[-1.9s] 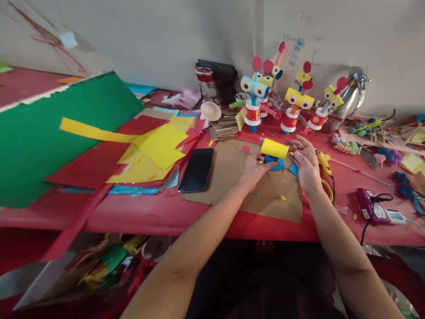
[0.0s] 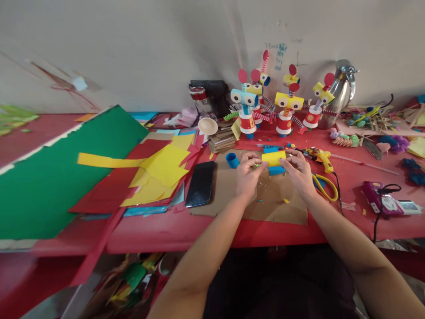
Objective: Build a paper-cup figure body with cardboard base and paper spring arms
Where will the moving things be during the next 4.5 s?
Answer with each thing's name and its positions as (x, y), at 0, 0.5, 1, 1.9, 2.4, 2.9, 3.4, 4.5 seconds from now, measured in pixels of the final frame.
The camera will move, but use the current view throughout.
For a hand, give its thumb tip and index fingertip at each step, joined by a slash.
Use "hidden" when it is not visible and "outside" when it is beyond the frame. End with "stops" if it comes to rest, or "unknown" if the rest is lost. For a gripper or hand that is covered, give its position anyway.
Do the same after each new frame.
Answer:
yellow paper tube: (274, 158) (271, 161) (269, 162) (275, 161) (277, 160) (265, 159) (281, 155) (276, 162)
left hand: (267, 162)/(265, 165) (269, 160)/(265, 167) (264, 154)/(258, 169) (252, 159)/(249, 155) (246, 150)/(250, 157) (277, 166)/(269, 158) (264, 162)/(256, 149) (253, 155)/(251, 155)
right hand: (279, 157)/(280, 168) (276, 158)/(278, 170) (274, 159)/(278, 173) (289, 160)/(282, 152) (281, 163)/(279, 159) (274, 159)/(274, 163) (279, 160)/(282, 145) (275, 170)/(272, 152)

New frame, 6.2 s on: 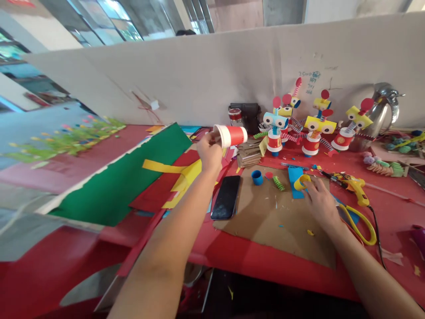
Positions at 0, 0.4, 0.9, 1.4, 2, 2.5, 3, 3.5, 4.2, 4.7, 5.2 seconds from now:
red and white paper cup: (236, 136) (273, 174) (297, 195) (305, 196) (309, 194) (287, 206) (285, 210) (284, 212) (296, 203) (292, 207) (289, 210)
stack of red and white paper cups: (224, 136) (260, 170) (280, 190) (287, 193) (234, 184) (185, 161) (196, 159) stops
cup figure with light blue head: (275, 135) (275, 135) (275, 135) (275, 135) (275, 135) (275, 135) (275, 135) (275, 135) (275, 135) (299, 145) (289, 136)
left hand: (223, 144)/(226, 138) (262, 175)/(263, 171) (281, 192)/(282, 202) (279, 196)/(278, 200) (217, 188)/(224, 192) (209, 153)/(215, 152) (255, 143)/(252, 143) (240, 141)/(241, 144) (261, 197)/(262, 200) (291, 157)/(292, 139) (287, 148)/(282, 135)
right hand: (304, 189)/(300, 184) (302, 193)/(306, 175) (299, 200)/(297, 186) (304, 195)/(306, 187) (308, 194)/(309, 187) (284, 208)/(289, 196) (280, 215)/(285, 201) (280, 218)/(284, 202) (292, 200)/(297, 185) (281, 210)/(285, 190) (280, 214)/(282, 191)

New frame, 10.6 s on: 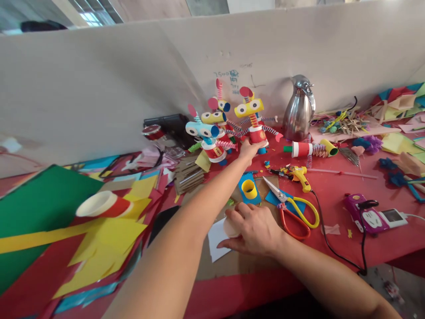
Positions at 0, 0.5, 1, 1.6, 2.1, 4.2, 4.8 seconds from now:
cup figure with wide yellow head and blue legs: (255, 128) (274, 129) (262, 133) (256, 133) (258, 137) (271, 130) (251, 130)
left hand: (265, 142)/(257, 137) (285, 150)/(276, 142) (268, 149)/(259, 141) (263, 147)/(251, 140) (261, 162)/(258, 159) (249, 121)/(259, 107) (243, 89)/(250, 95)
right hand: (214, 251)/(227, 220) (282, 166)/(281, 157) (271, 178)/(266, 179) (263, 185)/(258, 187) (261, 188)/(255, 189) (263, 142)/(274, 135) (248, 149)/(258, 139)

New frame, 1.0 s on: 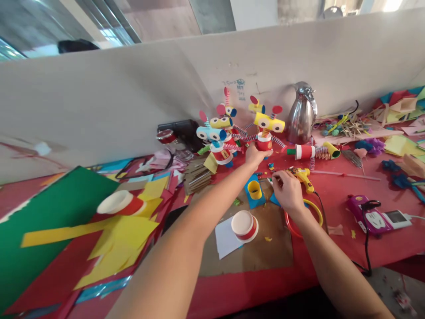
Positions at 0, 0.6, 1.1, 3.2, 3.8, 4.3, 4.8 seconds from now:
cup figure with wide yellow head and blue legs: (266, 136) (260, 136) (262, 140) (275, 134) (255, 134) (255, 137) (253, 138)
left hand: (272, 151)/(263, 144) (267, 150)/(255, 143) (265, 164)/(262, 161) (253, 125)/(263, 112) (248, 96)/(254, 101) (237, 104)/(238, 96) (204, 204)/(207, 198)
right hand: (275, 179)/(270, 180) (267, 186)/(262, 188) (265, 189)/(259, 190) (266, 145)/(278, 138) (253, 151)/(262, 142) (250, 153)/(260, 147) (249, 151)/(260, 145)

